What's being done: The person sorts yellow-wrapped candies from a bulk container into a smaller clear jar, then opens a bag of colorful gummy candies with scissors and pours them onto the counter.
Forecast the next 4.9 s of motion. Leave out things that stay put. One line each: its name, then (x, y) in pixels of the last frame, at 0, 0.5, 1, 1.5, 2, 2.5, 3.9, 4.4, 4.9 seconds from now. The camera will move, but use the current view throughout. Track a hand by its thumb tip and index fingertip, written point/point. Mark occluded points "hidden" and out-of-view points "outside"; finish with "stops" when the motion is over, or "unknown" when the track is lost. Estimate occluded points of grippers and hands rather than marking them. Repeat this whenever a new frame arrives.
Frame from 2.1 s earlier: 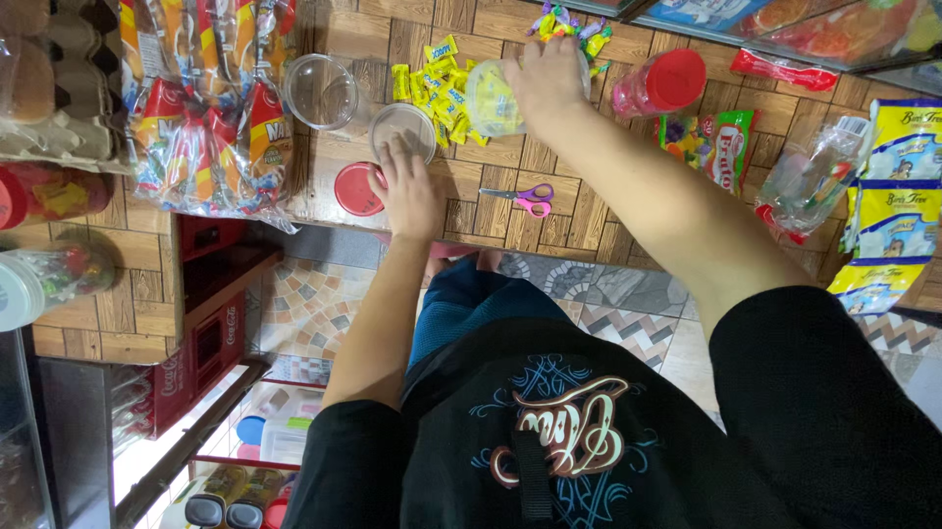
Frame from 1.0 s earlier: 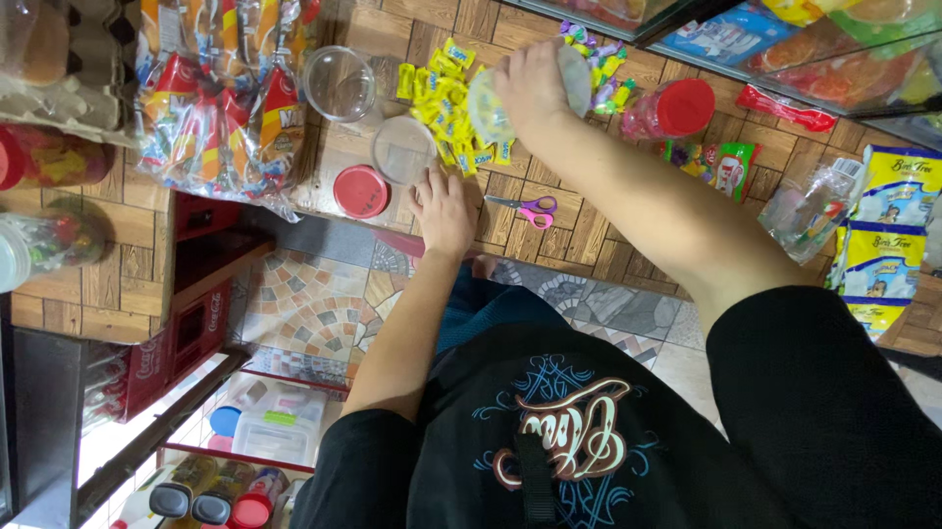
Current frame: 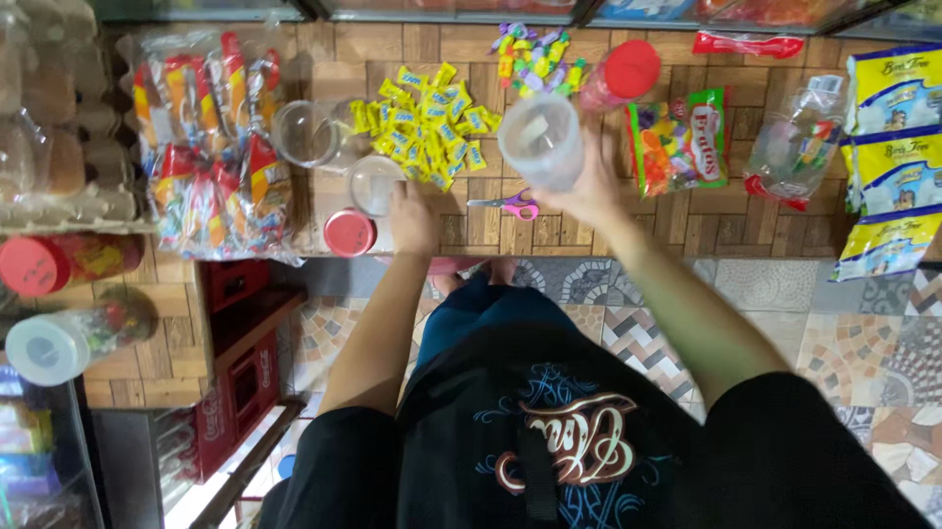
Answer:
large translucent plastic container: (540, 141) (575, 166) (555, 149) stops
left hand: (425, 203)/(416, 184) (365, 188)/(349, 183) (409, 206)/(404, 197) (430, 203)/(424, 182) (433, 193)/(436, 179) (274, 142)/(270, 122) (288, 171)/(275, 140) (323, 114)/(311, 105) (282, 155)/(279, 141)
right hand: (534, 197)/(580, 122) (550, 204)/(579, 175) (470, 207)/(480, 204) (466, 218)/(455, 200) (519, 222)/(499, 205) (427, 165)/(424, 157) (404, 130)/(392, 126) (353, 117)/(342, 95) (423, 146)/(416, 132)

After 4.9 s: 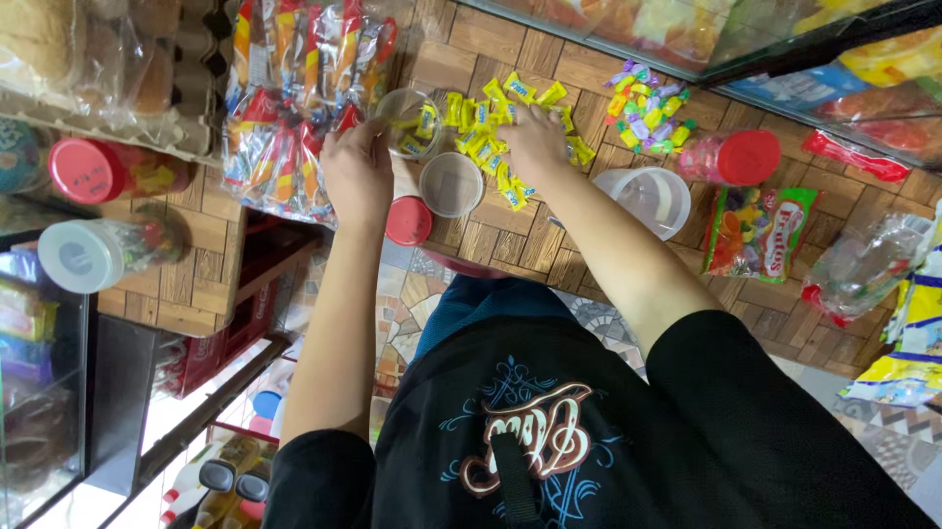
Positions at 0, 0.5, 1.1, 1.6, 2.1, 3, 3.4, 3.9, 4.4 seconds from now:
yellow wrapped candy: hidden hidden hidden (477, 129) (415, 122) hidden hidden hidden hidden
left hand: (381, 136)/(383, 123) (455, 136)/(454, 106) (401, 133)/(394, 124) (477, 149)/(472, 126) (401, 131)/(404, 102) (451, 139)/(443, 104) (419, 138)/(420, 112) (428, 146)/(429, 133) (438, 144)/(440, 129)
right hand: (506, 156)/(503, 140) (472, 123)/(468, 118) (530, 154)/(531, 138) (477, 163)/(483, 113) (506, 120)/(512, 106) (463, 121)/(464, 111) (483, 148)/(479, 131) (492, 138)/(490, 133) (495, 131)/(504, 120)

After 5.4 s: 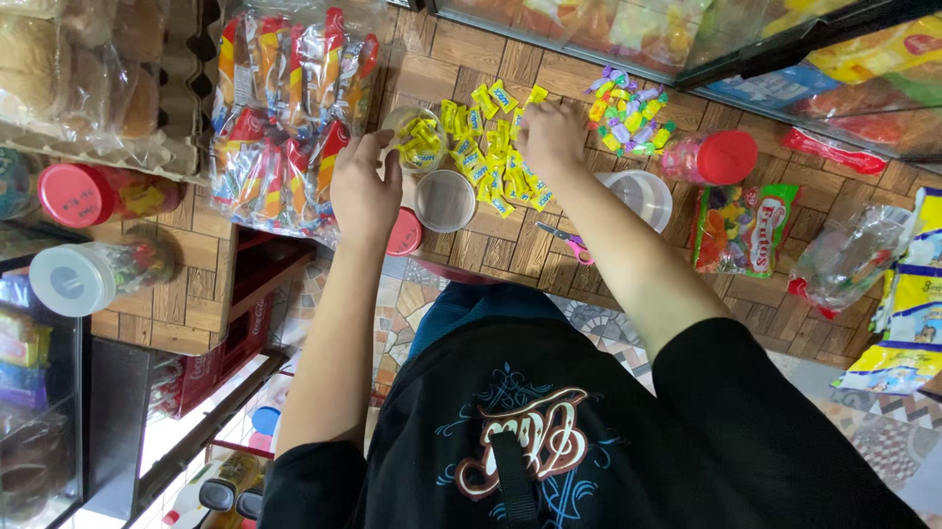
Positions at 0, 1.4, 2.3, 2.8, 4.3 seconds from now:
yellow wrapped candy: hidden hidden (485, 100) (442, 123) hidden
left hand: (394, 155)/(389, 133) (427, 131)/(421, 111) (394, 148)/(388, 132) (440, 142)/(436, 124) (397, 143)/(389, 120)
right hand: (521, 132)/(527, 124) (448, 128)/(451, 121) (475, 116)/(488, 88) (444, 133)/(453, 116) (501, 87)/(507, 68)

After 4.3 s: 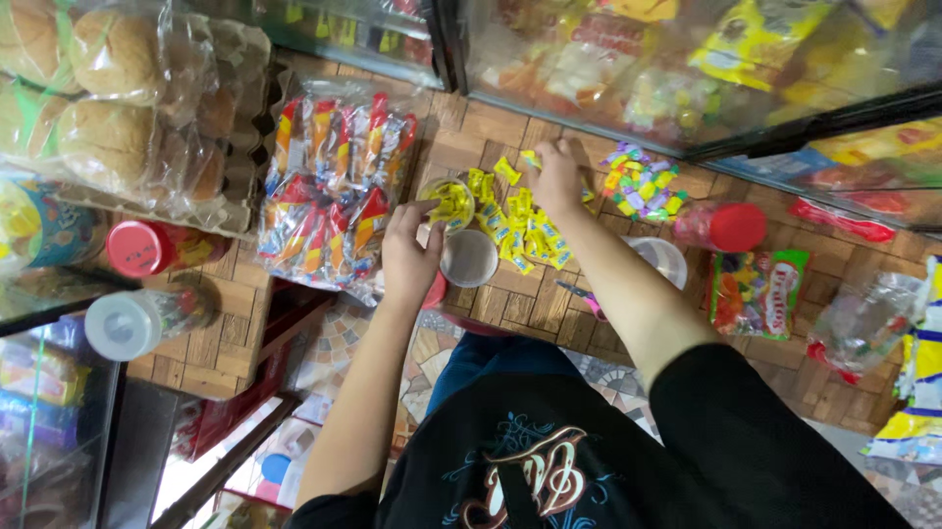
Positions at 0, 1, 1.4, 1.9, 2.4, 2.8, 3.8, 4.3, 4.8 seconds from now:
yellow wrapped candy: (530, 159) (432, 223) hidden hidden hidden hidden hidden hidden hidden
yellow wrapped candy: hidden (511, 205) (511, 180) (491, 201) (447, 233) hidden hidden hidden hidden
yellow wrapped candy: hidden hidden hidden hidden hidden hidden hidden (479, 181) (462, 236)
left hand: (441, 225)/(435, 204) (438, 226)/(431, 221) (416, 247)/(416, 229) (469, 239)/(458, 219) (440, 242)/(441, 221) (420, 250)/(417, 231) (421, 257)/(419, 230) (416, 255)/(410, 237) (459, 244)/(457, 224)
right hand: (531, 167)/(538, 151) (528, 223)/(529, 214) (524, 192)/(522, 175) (499, 214)/(505, 192) (578, 192)/(572, 164) (563, 197)/(571, 182) (495, 192)/(489, 183) (485, 174)/(490, 171) (507, 204)/(506, 191)

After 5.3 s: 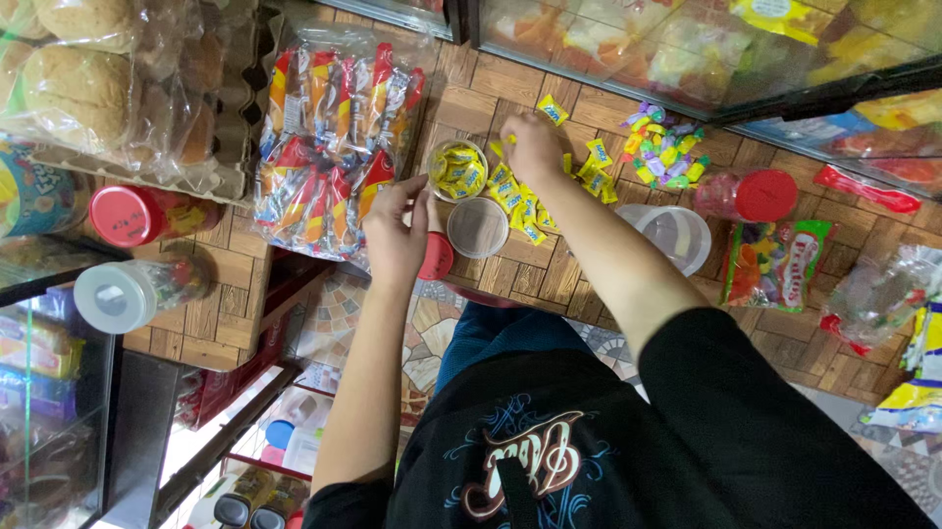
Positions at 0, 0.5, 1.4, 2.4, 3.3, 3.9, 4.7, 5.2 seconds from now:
yellow wrapped candy: (503, 145) (456, 160) hidden hidden hidden hidden hidden hidden
yellow wrapped candy: hidden hidden hidden hidden hidden hidden (504, 182) (440, 177)
left hand: (422, 195)/(420, 180) (458, 171)/(451, 157) (419, 190)/(422, 169) (435, 214)/(421, 174) (473, 218)/(460, 180) (436, 199)/(431, 188) (492, 202)/(481, 181) (437, 189)/(427, 174)
right hand: (506, 146)/(503, 132) (519, 131)/(521, 108) (539, 121)/(545, 113) (535, 229)/(539, 213) (515, 193)/(510, 174) (511, 232)/(522, 218) (506, 186)/(506, 172) (534, 202)/(539, 182)

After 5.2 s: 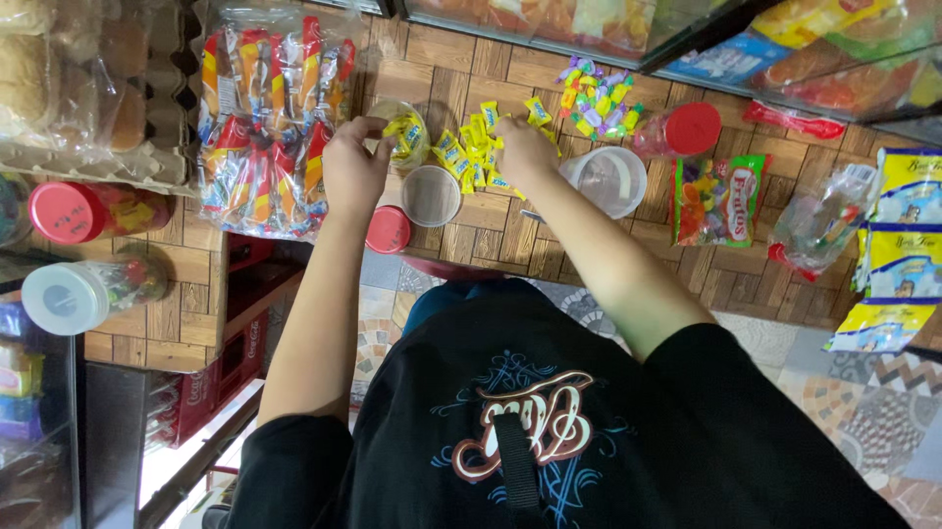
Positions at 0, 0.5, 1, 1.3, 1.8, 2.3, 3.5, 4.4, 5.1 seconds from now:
yellow wrapped candy: hidden hidden (439, 117) (394, 115) hidden hidden hidden hidden hidden
left hand: (393, 141)/(381, 125) (412, 159)/(403, 148) (443, 136)/(427, 118) (406, 124)/(392, 110) (382, 145)/(368, 130) (436, 116)/(428, 106) (406, 115)/(402, 101) (401, 141)/(394, 119) (404, 129)/(393, 111)
right hand: (499, 156)/(503, 135) (518, 148)/(519, 136) (445, 127)/(443, 105) (482, 120)/(481, 99) (501, 161)/(509, 138) (452, 115)/(452, 108) (455, 120)/(451, 86) (496, 151)/(496, 134) (481, 169)/(479, 142)

